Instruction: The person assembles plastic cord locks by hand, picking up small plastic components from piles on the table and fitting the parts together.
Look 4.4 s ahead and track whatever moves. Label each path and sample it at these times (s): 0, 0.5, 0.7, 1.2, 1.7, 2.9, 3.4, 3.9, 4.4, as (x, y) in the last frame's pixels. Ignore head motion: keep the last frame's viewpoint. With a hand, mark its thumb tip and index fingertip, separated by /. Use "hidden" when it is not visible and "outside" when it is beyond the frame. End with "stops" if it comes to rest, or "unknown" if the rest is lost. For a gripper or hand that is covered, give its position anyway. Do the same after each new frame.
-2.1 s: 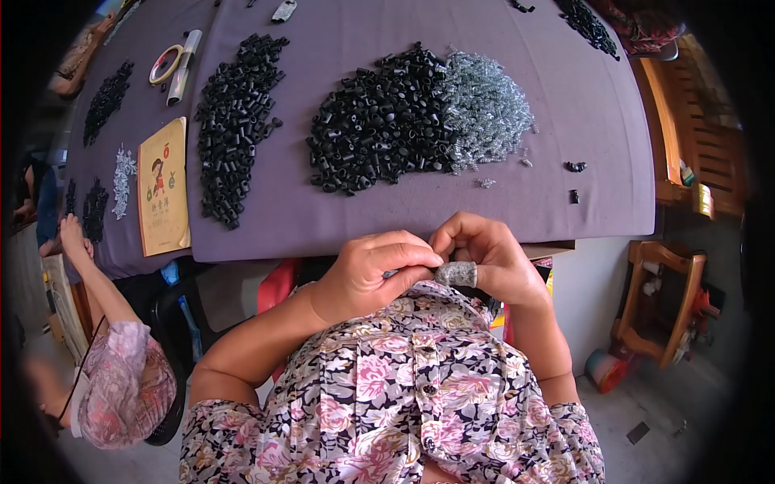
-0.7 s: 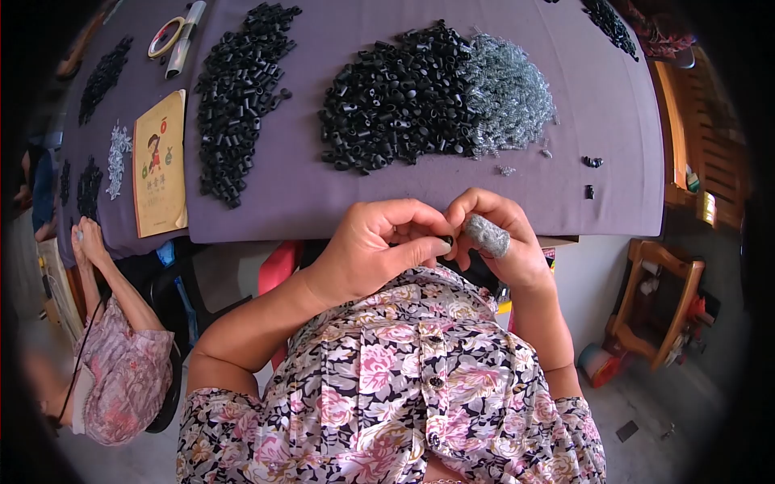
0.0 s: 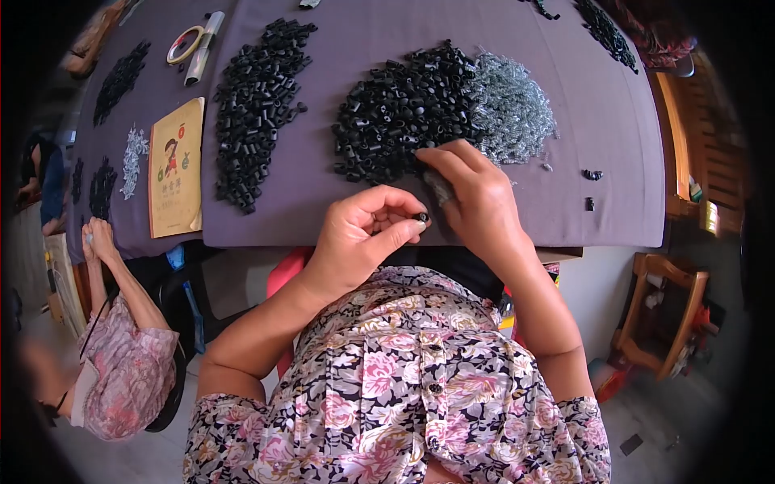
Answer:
black plastic cord lock body: (421, 218) (421, 217) (418, 218) (463, 209) (458, 205) (456, 213) (459, 220) stops
black plastic cord lock plunger: hidden hidden (433, 184) (476, 206) (473, 209) (480, 214) (469, 217) (469, 221) (470, 223)
left hand: (415, 226)/(420, 212) (414, 227)/(420, 213) (411, 227)/(417, 212) (458, 217)/(463, 204) (453, 213)/(458, 200) (450, 221)/(456, 208) (455, 227)/(457, 216) stops
right hand: (447, 189)/(430, 158) (446, 192)/(425, 162) (451, 210)/(441, 179) (480, 220)/(482, 202) (481, 215)/(473, 200) (483, 225)/(479, 208) (477, 227)/(471, 209) (477, 232)/(475, 215) (476, 236)/(474, 220)

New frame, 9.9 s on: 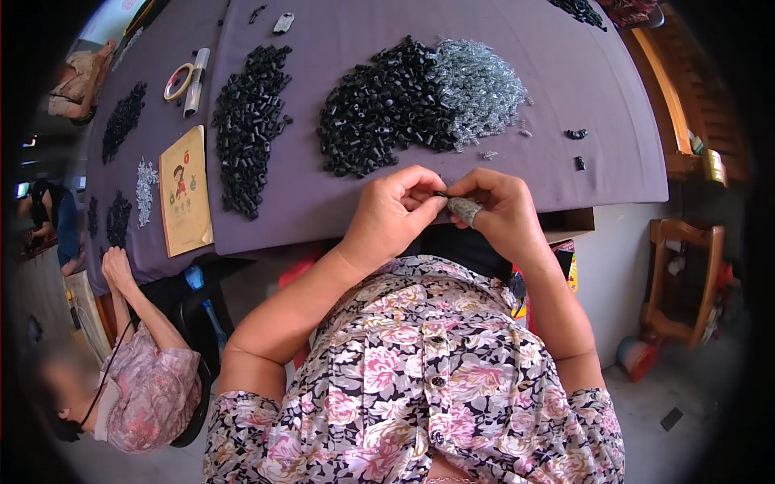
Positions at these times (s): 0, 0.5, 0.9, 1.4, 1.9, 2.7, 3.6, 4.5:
black plastic cord lock body: (441, 194) (434, 192) (432, 195) (438, 236) (458, 273) (457, 276) (446, 279) (443, 270)
black plastic cord lock plunger: (447, 196) (443, 197) (441, 198) (481, 225) (491, 263) (475, 256) (463, 251) (450, 242)
left hand: (439, 203)/(442, 190) (433, 195)/(439, 186) (427, 198)/(434, 184) (426, 241)/(437, 225) (452, 282)/(460, 258) (451, 282)/(460, 259) (438, 288)/(448, 269) (434, 276)/(444, 260)
right hand: (459, 207)/(453, 199) (445, 205)/(448, 201) (452, 202)/(449, 194) (496, 225)/(485, 208) (505, 268)/(494, 240) (496, 254)/(476, 239) (481, 255)/(464, 239) (460, 247)/(457, 238)

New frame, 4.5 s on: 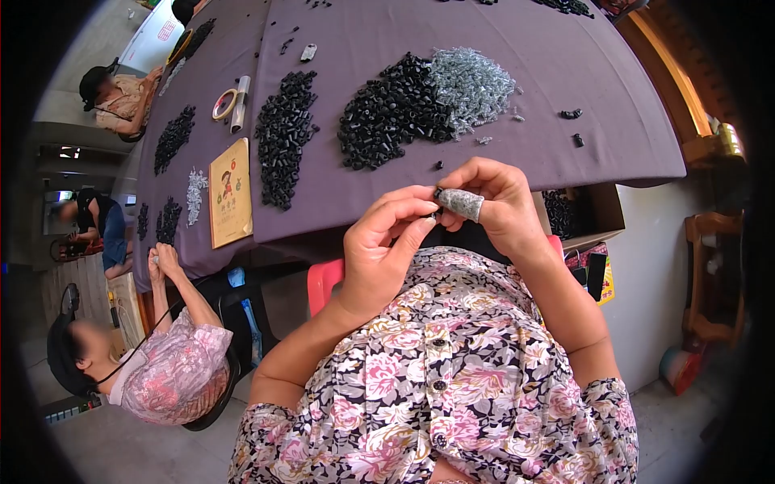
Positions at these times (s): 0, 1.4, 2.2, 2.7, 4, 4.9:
black plastic cord lock body: (432, 215) (431, 211) (422, 202) (419, 202) (423, 202) (429, 209)
left hand: (426, 222)/(432, 206) (427, 215)/(434, 204) (420, 206)/(424, 195) (413, 205)/(420, 196) (416, 207)/(422, 198) (424, 213)/(428, 206)

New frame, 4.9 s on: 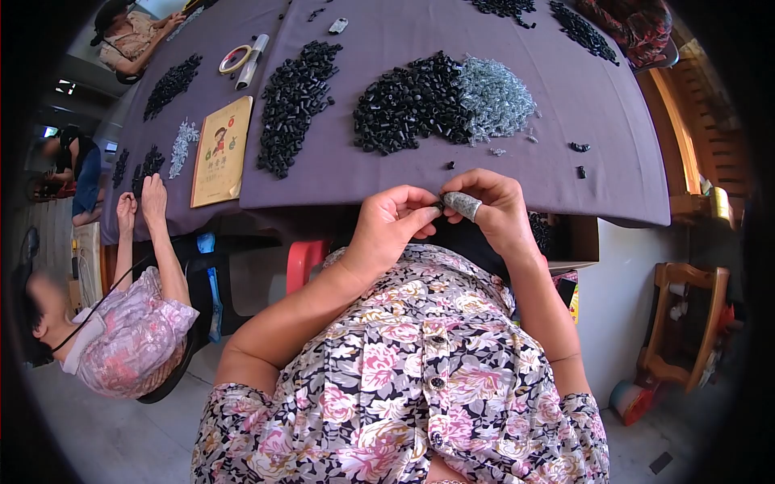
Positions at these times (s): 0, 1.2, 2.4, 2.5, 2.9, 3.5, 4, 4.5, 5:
black plastic cord lock body: (438, 206) (437, 201) (437, 210) (437, 211) (438, 214) (443, 223) (445, 221) (446, 198) (446, 171)
left hand: (434, 209)/(438, 202) (433, 206)/(436, 197) (432, 211)/(437, 205) (433, 211)/(438, 206) (438, 215)/(441, 210) (441, 228)/(444, 222) (441, 226)/(444, 222) (443, 203)/(447, 202) (444, 176)/(449, 174)
right hand: (451, 199)/(446, 190) (455, 198)/(450, 192) (449, 211)/(445, 203) (450, 212)/(444, 204) (446, 214)/(442, 206) (455, 222)/(449, 218) (455, 219)/(452, 216) (457, 199)/(453, 194) (454, 177)/(452, 165)

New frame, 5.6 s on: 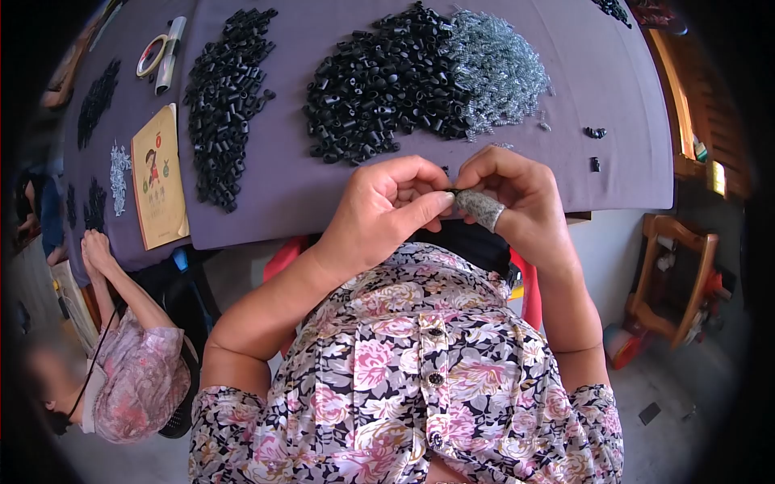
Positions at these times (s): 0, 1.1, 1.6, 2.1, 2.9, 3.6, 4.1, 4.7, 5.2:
black plastic cord lock body: (451, 191) (462, 176) (460, 184) (458, 181) (461, 177) (451, 163) (455, 164) (459, 179) (460, 183)
black plastic cord lock plunger: (457, 191) (471, 177) (471, 179) (479, 173) (493, 169) (470, 174) (475, 174) (467, 179) (469, 180)
left hand: (446, 198)/(450, 190) (457, 182)/(461, 168) (456, 189)/(462, 176) (452, 187)/(455, 175) (454, 183)/(457, 173) (445, 166)/(451, 155) (447, 171)/(452, 158) (455, 183)/(459, 174) (454, 191)/(460, 180)
right hand: (463, 202)/(463, 185) (476, 187)/(481, 172) (478, 195)/(481, 175) (492, 171)/(481, 163) (497, 170)/(489, 158) (473, 190)/(464, 167) (480, 186)/(472, 165) (475, 190)/(469, 172) (475, 189)/(469, 172)

